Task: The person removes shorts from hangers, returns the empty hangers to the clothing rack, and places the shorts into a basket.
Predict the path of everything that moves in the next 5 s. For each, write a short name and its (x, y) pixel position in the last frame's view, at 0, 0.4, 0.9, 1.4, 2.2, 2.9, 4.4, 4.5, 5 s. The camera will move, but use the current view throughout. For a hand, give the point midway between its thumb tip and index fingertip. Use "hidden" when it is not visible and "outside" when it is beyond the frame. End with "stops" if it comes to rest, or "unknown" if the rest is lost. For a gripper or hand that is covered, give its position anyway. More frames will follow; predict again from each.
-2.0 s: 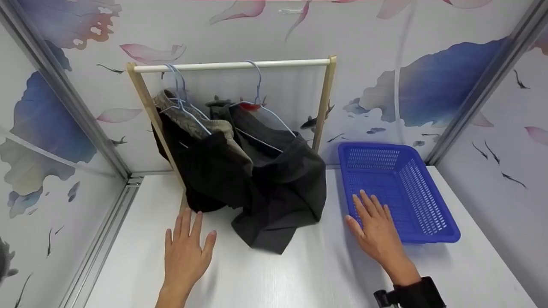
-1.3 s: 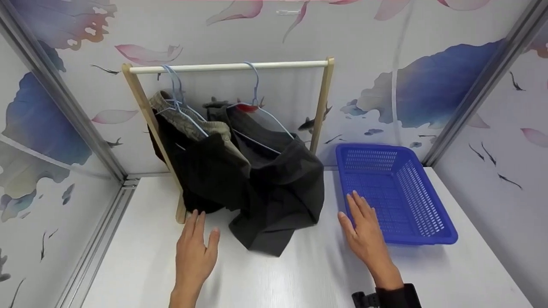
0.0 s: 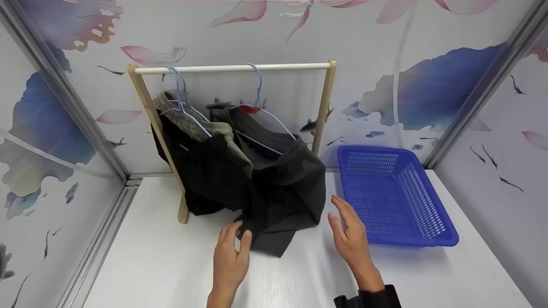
left hand: (251, 225) (262, 225) (273, 220) (278, 215) (286, 211) (291, 207) (299, 202) (297, 201) (289, 199)
right hand: (335, 206) (333, 203) (330, 195) (332, 183) (322, 164) (311, 154) (300, 157) (301, 158) (308, 154)

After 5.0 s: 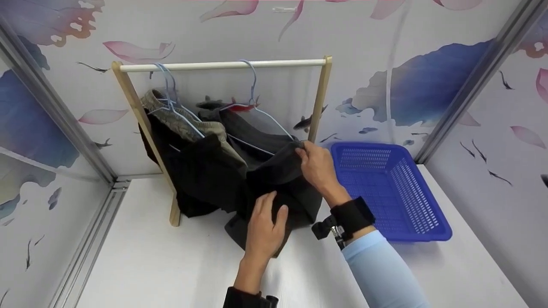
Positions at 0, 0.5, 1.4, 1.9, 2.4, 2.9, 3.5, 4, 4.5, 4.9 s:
dark gray shorts: (276, 183) (280, 183) (288, 184) (292, 191) (296, 197) (298, 206) (303, 218) (306, 225) (309, 228) (314, 229)
light blue wire hanger: (253, 121) (260, 120) (281, 122) (291, 133) (298, 145) (304, 156) (308, 174) (315, 184) (320, 186) (326, 187)
left hand: (286, 198) (282, 198) (281, 200) (278, 202) (277, 202) (277, 203) (278, 207) (278, 208) (278, 201) (281, 195)
right hand: (303, 153) (313, 149) (333, 154) (340, 168) (344, 179) (350, 190) (358, 206) (365, 213) (372, 213) (382, 209)

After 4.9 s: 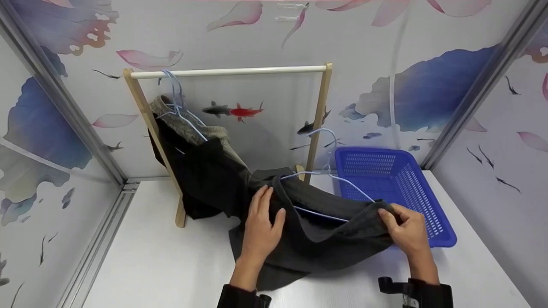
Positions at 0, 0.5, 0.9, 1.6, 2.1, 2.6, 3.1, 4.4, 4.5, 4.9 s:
dark gray shorts: (315, 233) (317, 237) (317, 242) (314, 245) (302, 250) (298, 251) stops
light blue wire hanger: (326, 191) (328, 199) (327, 205) (329, 200) (302, 210) (295, 213) (300, 215) (300, 221) stops
left hand: (282, 198) (283, 197) (285, 204) (281, 209) (256, 214) (252, 218) (257, 218) (256, 219) (254, 219) (248, 218)
right hand: (383, 213) (388, 216) (389, 217) (385, 203) (365, 212) (355, 215) (345, 212) (347, 220) (348, 220) (353, 220)

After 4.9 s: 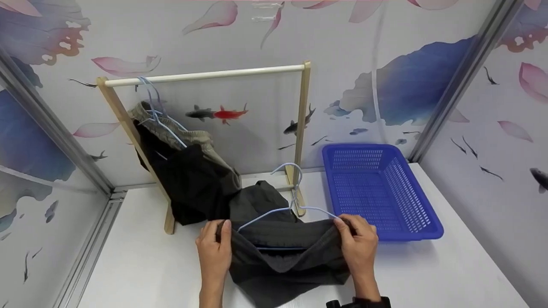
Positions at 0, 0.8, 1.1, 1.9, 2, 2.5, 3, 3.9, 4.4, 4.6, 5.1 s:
left hand: (234, 222) (226, 226) (222, 226) (216, 225) (215, 225) (211, 227) (215, 226) (217, 224) (225, 231) stops

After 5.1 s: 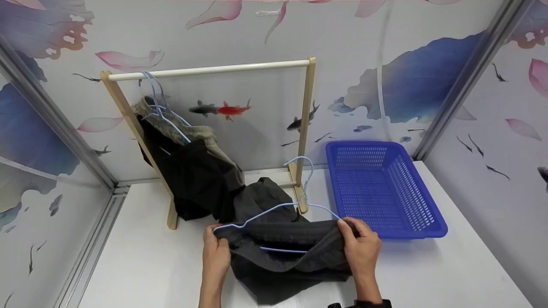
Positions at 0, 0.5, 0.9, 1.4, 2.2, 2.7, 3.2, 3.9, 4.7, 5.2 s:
light blue wire hanger: (294, 219) (298, 218) (302, 210) (301, 210) (302, 209) (297, 213) (291, 219) (286, 223) (271, 222) (264, 222)
left hand: (227, 231) (233, 230) (236, 229) (242, 231) (241, 227) (249, 219) (260, 210) (260, 218) (243, 218) (235, 218)
right hand: (345, 220) (348, 219) (348, 219) (345, 221) (345, 222) (342, 222) (336, 223) (333, 222) (345, 220) (348, 222)

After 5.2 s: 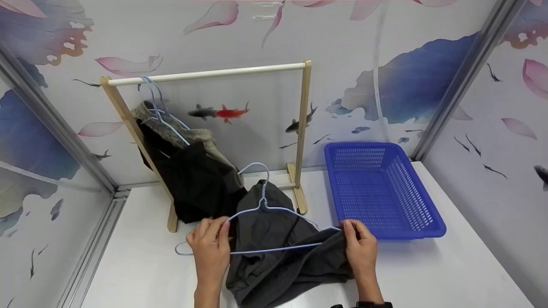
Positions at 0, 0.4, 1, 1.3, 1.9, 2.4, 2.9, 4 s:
light blue wire hanger: (263, 223) (258, 220) (263, 213) (270, 217) (279, 222) (286, 223) (302, 210) (319, 192)
left hand: (234, 220) (229, 221) (233, 220) (239, 219) (249, 220) (252, 220) (242, 218) (252, 226)
right hand: (347, 222) (348, 225) (349, 221) (349, 218) (338, 222) (348, 231) (363, 228) (368, 225)

